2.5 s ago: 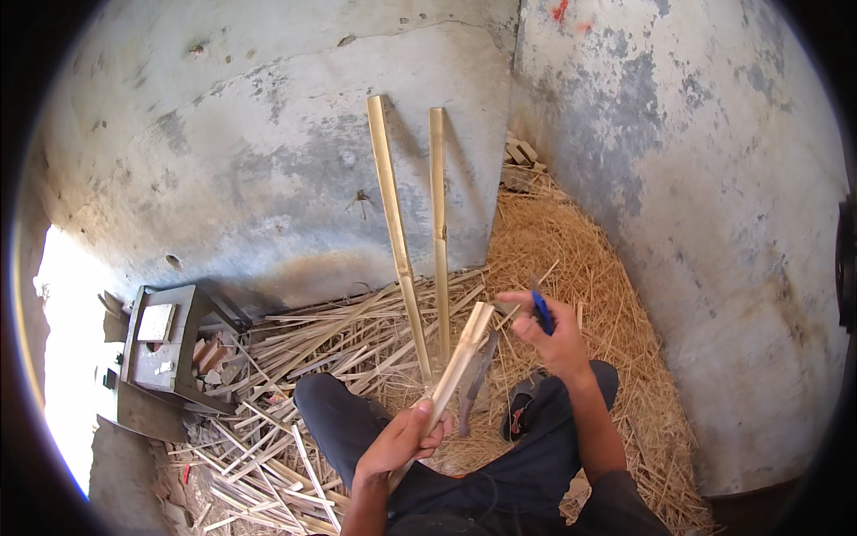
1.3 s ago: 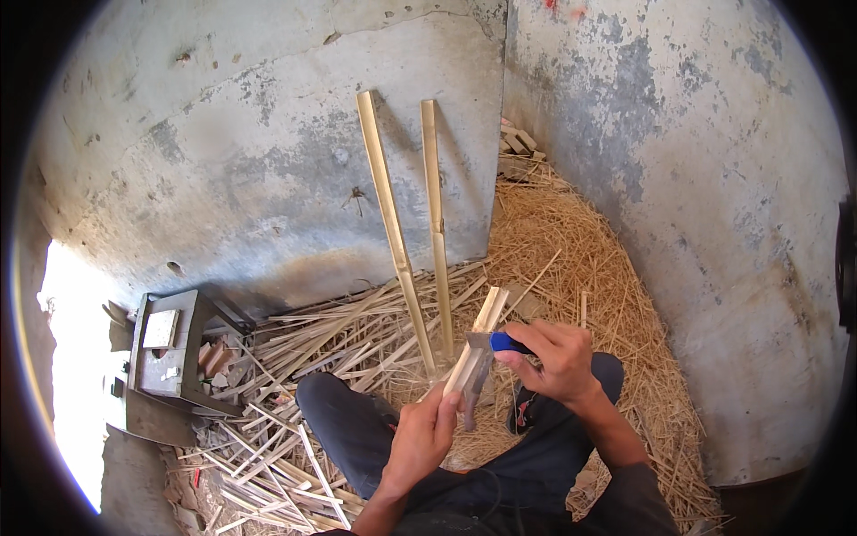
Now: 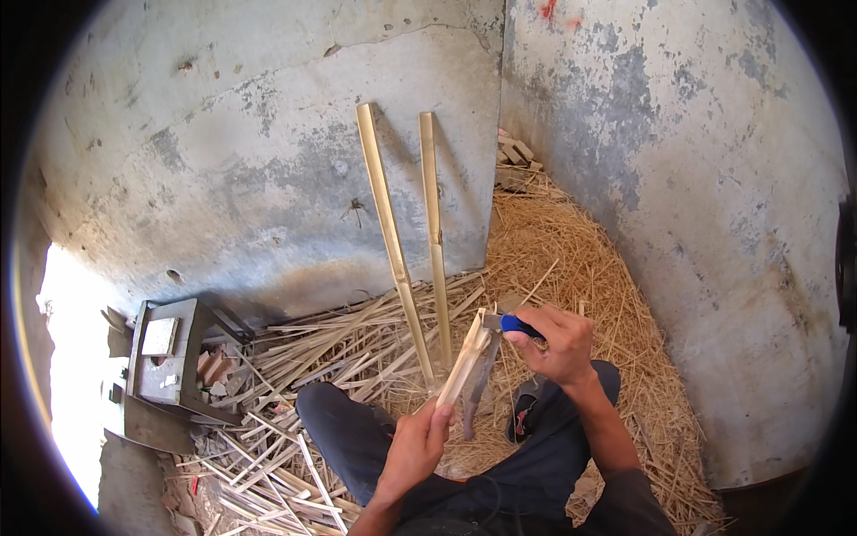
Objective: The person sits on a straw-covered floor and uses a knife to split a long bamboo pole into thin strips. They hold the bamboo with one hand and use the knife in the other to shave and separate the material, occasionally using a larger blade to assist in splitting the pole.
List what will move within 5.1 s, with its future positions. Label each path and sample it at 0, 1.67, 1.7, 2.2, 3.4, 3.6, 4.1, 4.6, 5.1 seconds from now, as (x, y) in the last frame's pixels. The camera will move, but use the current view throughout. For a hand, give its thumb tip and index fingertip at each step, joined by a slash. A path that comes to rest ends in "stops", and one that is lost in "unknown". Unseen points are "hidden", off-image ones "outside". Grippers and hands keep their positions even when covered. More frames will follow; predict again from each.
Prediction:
split bamboo piece: (449, 394) (457, 393) (457, 393) (447, 415) (452, 400) (452, 403) (451, 402) (459, 402) (450, 398)
blue-handled knife: (512, 323) (508, 339) (508, 339) (612, 254) (520, 328) (523, 322) (552, 307) (546, 323) (547, 323)
left hand: (445, 405)/(449, 422) (454, 403)/(455, 417) (454, 403)/(455, 418) (441, 427)/(441, 444) (450, 409)/(452, 423) (449, 411)/(451, 426) (449, 411)/(452, 432) (455, 410)/(465, 431) (447, 403)/(460, 414)
right hand: (505, 334)/(517, 317) (498, 350)/(513, 334) (498, 351)/(514, 334) (594, 261)/(591, 262) (498, 332)/(508, 322) (499, 330)/(502, 326) (523, 320)/(525, 307) (505, 338)/(498, 324) (519, 338)/(524, 312)

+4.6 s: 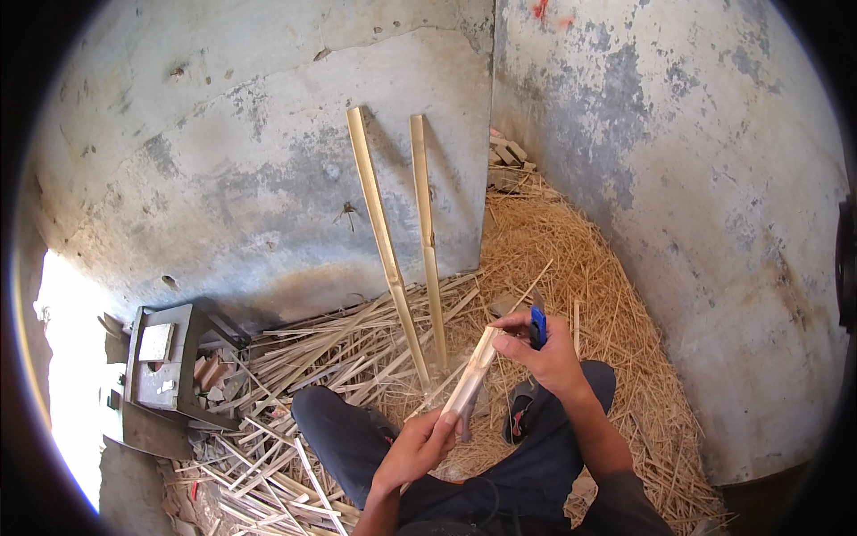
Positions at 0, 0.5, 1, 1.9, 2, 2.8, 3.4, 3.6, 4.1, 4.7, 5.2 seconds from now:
split bamboo piece: (453, 405) (443, 401) (448, 399) (443, 404) (439, 407) (437, 408) (443, 403) (442, 402) (425, 415) (446, 406) (444, 409)
blue-handled knife: (538, 324) (539, 324) (500, 366) (490, 364) (486, 362) (481, 383) (485, 377) (485, 374) (534, 339) (480, 387) (481, 380)
left hand: (449, 413)/(459, 433) (440, 406)/(454, 417) (449, 405)/(452, 416) (443, 412)/(443, 427) (439, 413)/(441, 428) (435, 416)/(441, 435) (439, 412)/(447, 430) (440, 412)/(448, 430) (424, 421)/(435, 440) (439, 412)/(450, 436) (435, 415)/(445, 441)
right hand: (497, 340)/(490, 326) (512, 340)/(516, 313) (488, 382)/(500, 356) (479, 376)/(495, 356) (479, 375)/(492, 355) (467, 396)/(481, 373) (473, 390)/(487, 367) (475, 386)/(488, 364) (519, 342)/(525, 328) (467, 399)/(483, 376) (470, 393)/(485, 371)

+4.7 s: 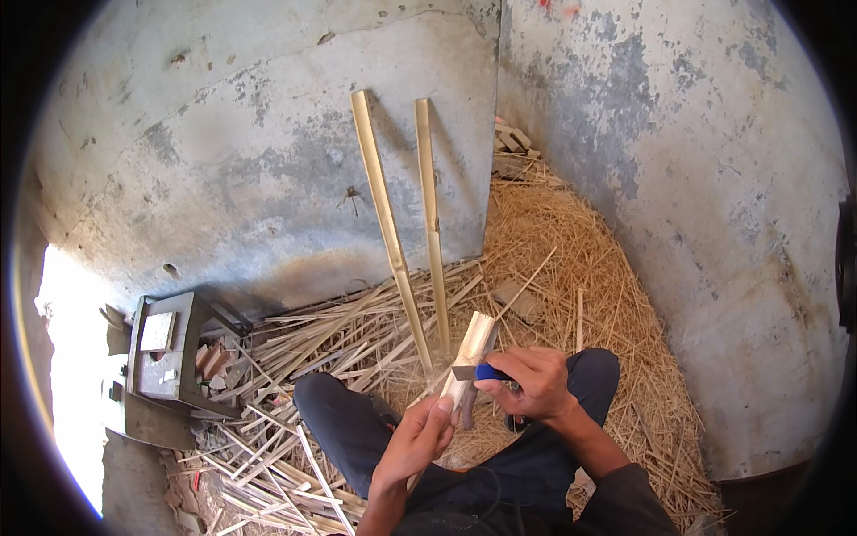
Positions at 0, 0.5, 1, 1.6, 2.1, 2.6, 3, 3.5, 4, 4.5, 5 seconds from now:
split bamboo piece: (451, 391) (449, 394) (452, 428) (464, 392) (460, 386) (466, 381) (460, 384) (454, 387) (436, 405) (463, 382) (465, 388)
blue-handled knife: (486, 373) (487, 365) (615, 255) (525, 336) (514, 359) (492, 371) (494, 362) (490, 359) (584, 288) (529, 321) (538, 321)
left hand: (444, 398)/(455, 423) (440, 401)/(450, 428) (439, 436)/(443, 461) (459, 394)/(469, 409) (458, 400)/(473, 392) (471, 395)/(475, 377) (460, 398)/(470, 386) (454, 402)/(468, 390) (437, 416)/(451, 408) (460, 396)/(476, 384) (448, 416)/(461, 402)
right hand: (473, 384)/(489, 362) (476, 378)/(492, 356) (601, 258)/(597, 260) (490, 351)/(481, 341) (498, 371)/(504, 351) (483, 383)/(497, 360) (485, 373)/(499, 354) (481, 370)/(497, 352) (572, 282)/(570, 280) (491, 335)/(487, 311) (505, 329)/(499, 310)

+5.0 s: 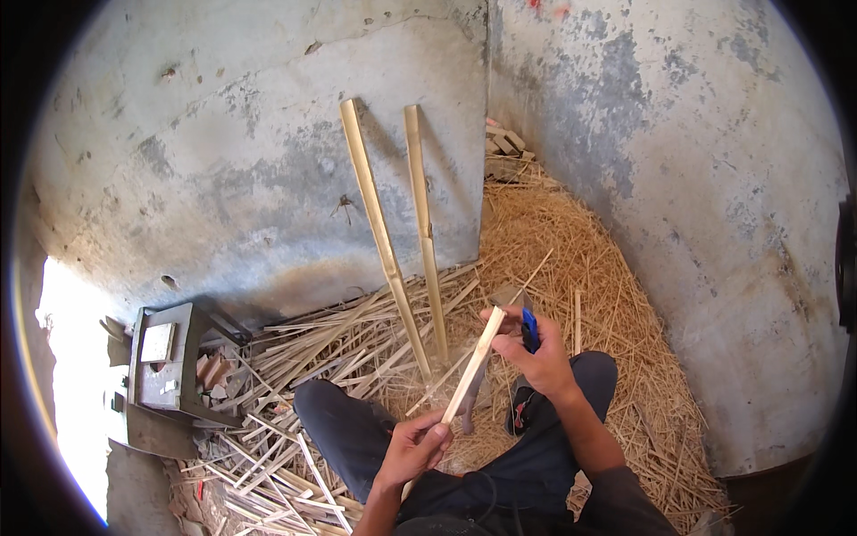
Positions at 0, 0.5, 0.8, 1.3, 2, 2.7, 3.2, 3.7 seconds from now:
split bamboo piece: (458, 395) (463, 377) (464, 380) (454, 386) (456, 377) (458, 396) (450, 389) (454, 382)
blue-handled knife: (529, 327) (499, 366) (495, 364) (503, 338) (496, 358) (556, 291) (525, 319) (520, 330)
left hand: (442, 423)/(456, 409) (448, 416)/(451, 392) (449, 415)/(450, 392) (443, 422)/(447, 403) (444, 415)/(443, 394) (444, 435)/(446, 417) (446, 418)/(444, 407) (447, 399)/(462, 399)
right hand: (496, 337)/(490, 317) (484, 381)/(499, 357) (482, 380)/(501, 356) (498, 340)/(510, 320) (485, 371)/(496, 348) (545, 291)/(550, 286) (502, 322)/(495, 313) (499, 342)/(500, 329)

